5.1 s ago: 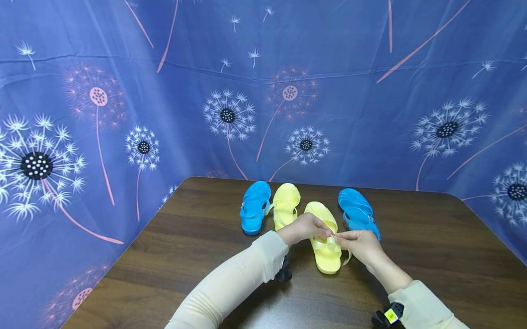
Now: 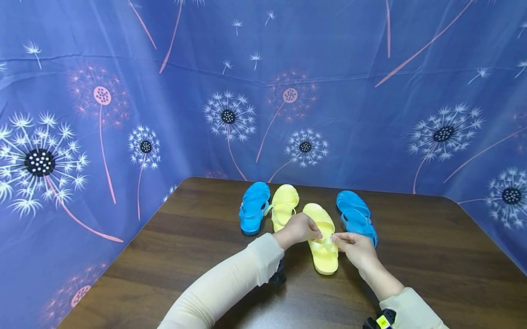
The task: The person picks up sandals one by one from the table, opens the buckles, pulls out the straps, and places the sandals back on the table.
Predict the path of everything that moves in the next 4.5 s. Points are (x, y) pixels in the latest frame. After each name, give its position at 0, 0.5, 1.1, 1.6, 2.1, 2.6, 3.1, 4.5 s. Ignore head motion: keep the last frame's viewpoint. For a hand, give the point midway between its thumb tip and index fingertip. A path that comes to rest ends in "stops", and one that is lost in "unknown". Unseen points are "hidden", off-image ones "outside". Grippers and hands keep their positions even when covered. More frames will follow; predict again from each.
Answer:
left hand: (327, 239) (337, 239) (336, 239) (332, 239) (327, 236) (324, 230) (321, 240) (322, 257)
right hand: (339, 239) (339, 240) (340, 241) (342, 241) (343, 242) (346, 242) (345, 250) (341, 263)

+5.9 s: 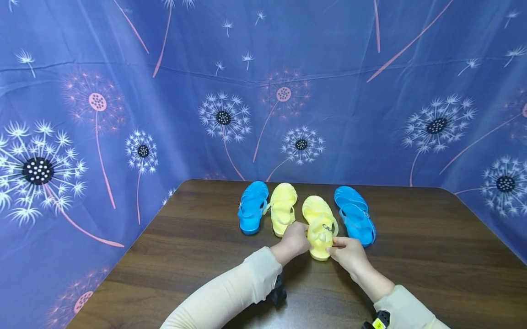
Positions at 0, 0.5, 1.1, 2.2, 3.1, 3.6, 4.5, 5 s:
yellow sandal: (319, 228) (319, 224) (318, 219) (317, 213) stops
left hand: (317, 241) (317, 236) (315, 233) (314, 230) (319, 227) (322, 211) (334, 209) (348, 210)
right hand: (336, 247) (335, 242) (336, 236) (335, 230) (335, 226) (334, 214) (349, 205) (361, 207)

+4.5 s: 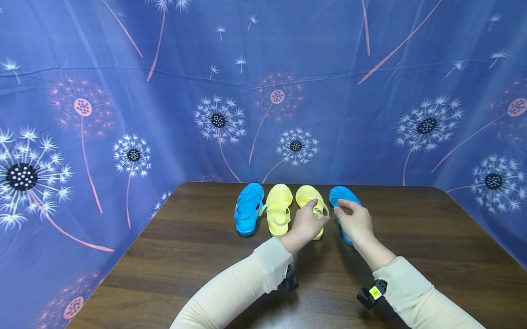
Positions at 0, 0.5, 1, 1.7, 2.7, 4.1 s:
left hand: (330, 208) (343, 210) (348, 213) (351, 219) (353, 225) (357, 234)
right hand: (344, 205) (355, 206) (366, 212) (372, 223) (369, 227) (372, 234)

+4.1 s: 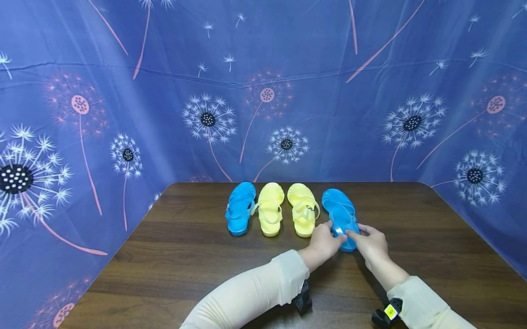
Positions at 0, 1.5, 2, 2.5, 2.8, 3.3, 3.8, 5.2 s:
blue sandal: (341, 219) (342, 224) (342, 226) (342, 227) (341, 228) (341, 230) stops
left hand: (346, 230) (345, 234) (345, 236) (346, 237) (345, 239) (346, 242) (347, 245) (363, 233)

